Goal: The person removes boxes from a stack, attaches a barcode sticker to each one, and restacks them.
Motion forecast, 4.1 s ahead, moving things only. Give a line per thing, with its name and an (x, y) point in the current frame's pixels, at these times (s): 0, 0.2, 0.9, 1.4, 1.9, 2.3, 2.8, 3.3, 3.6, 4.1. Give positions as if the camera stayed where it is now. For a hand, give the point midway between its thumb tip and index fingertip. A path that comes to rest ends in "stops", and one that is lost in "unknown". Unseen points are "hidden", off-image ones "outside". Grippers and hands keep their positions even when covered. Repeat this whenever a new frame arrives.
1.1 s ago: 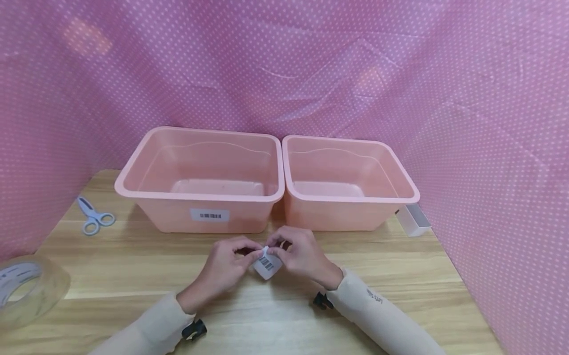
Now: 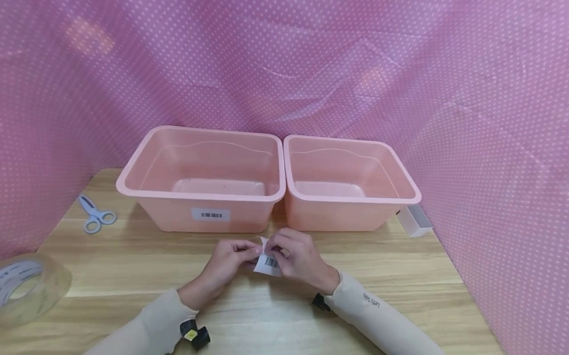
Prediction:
white barcode sticker: (270, 261) (269, 263) (267, 266) (268, 267) (275, 265) (286, 265) (286, 254) (286, 243) (281, 236) (282, 234)
white sticker backing paper: (261, 260) (257, 261) (253, 262) (256, 262) (260, 262) (262, 279) (266, 293) stops
left hand: (259, 250) (258, 250) (255, 249) (253, 251) (252, 251) (254, 261) (252, 270) (262, 261) (267, 250) (262, 239)
right hand: (267, 250) (266, 251) (267, 253) (270, 254) (282, 254) (292, 246) (294, 237) (295, 225) (294, 230) (291, 234)

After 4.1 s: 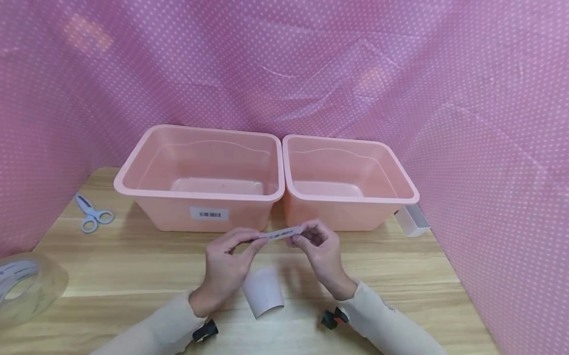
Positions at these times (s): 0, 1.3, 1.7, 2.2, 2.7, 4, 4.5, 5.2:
white barcode sticker: (282, 235) (337, 223) (346, 219) stops
left hand: (263, 240) (319, 226) (332, 229) (333, 225) (333, 225) (337, 228) stops
right hand: (290, 234) (349, 222) (356, 221) (358, 219) (359, 217) (363, 216) (352, 216) (353, 214)

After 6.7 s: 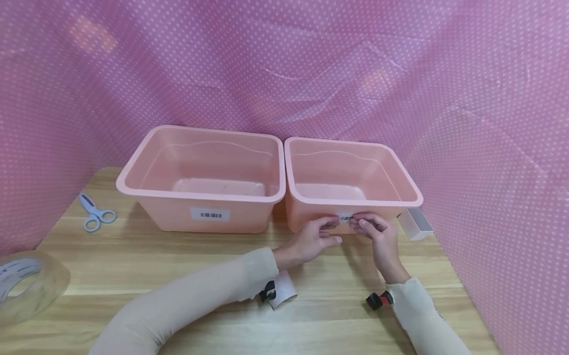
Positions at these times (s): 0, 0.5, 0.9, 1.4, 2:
left hand: (336, 228) (322, 229) (291, 226) (216, 186) unknown
right hand: (353, 218) (350, 221) (353, 220) (367, 205) unknown

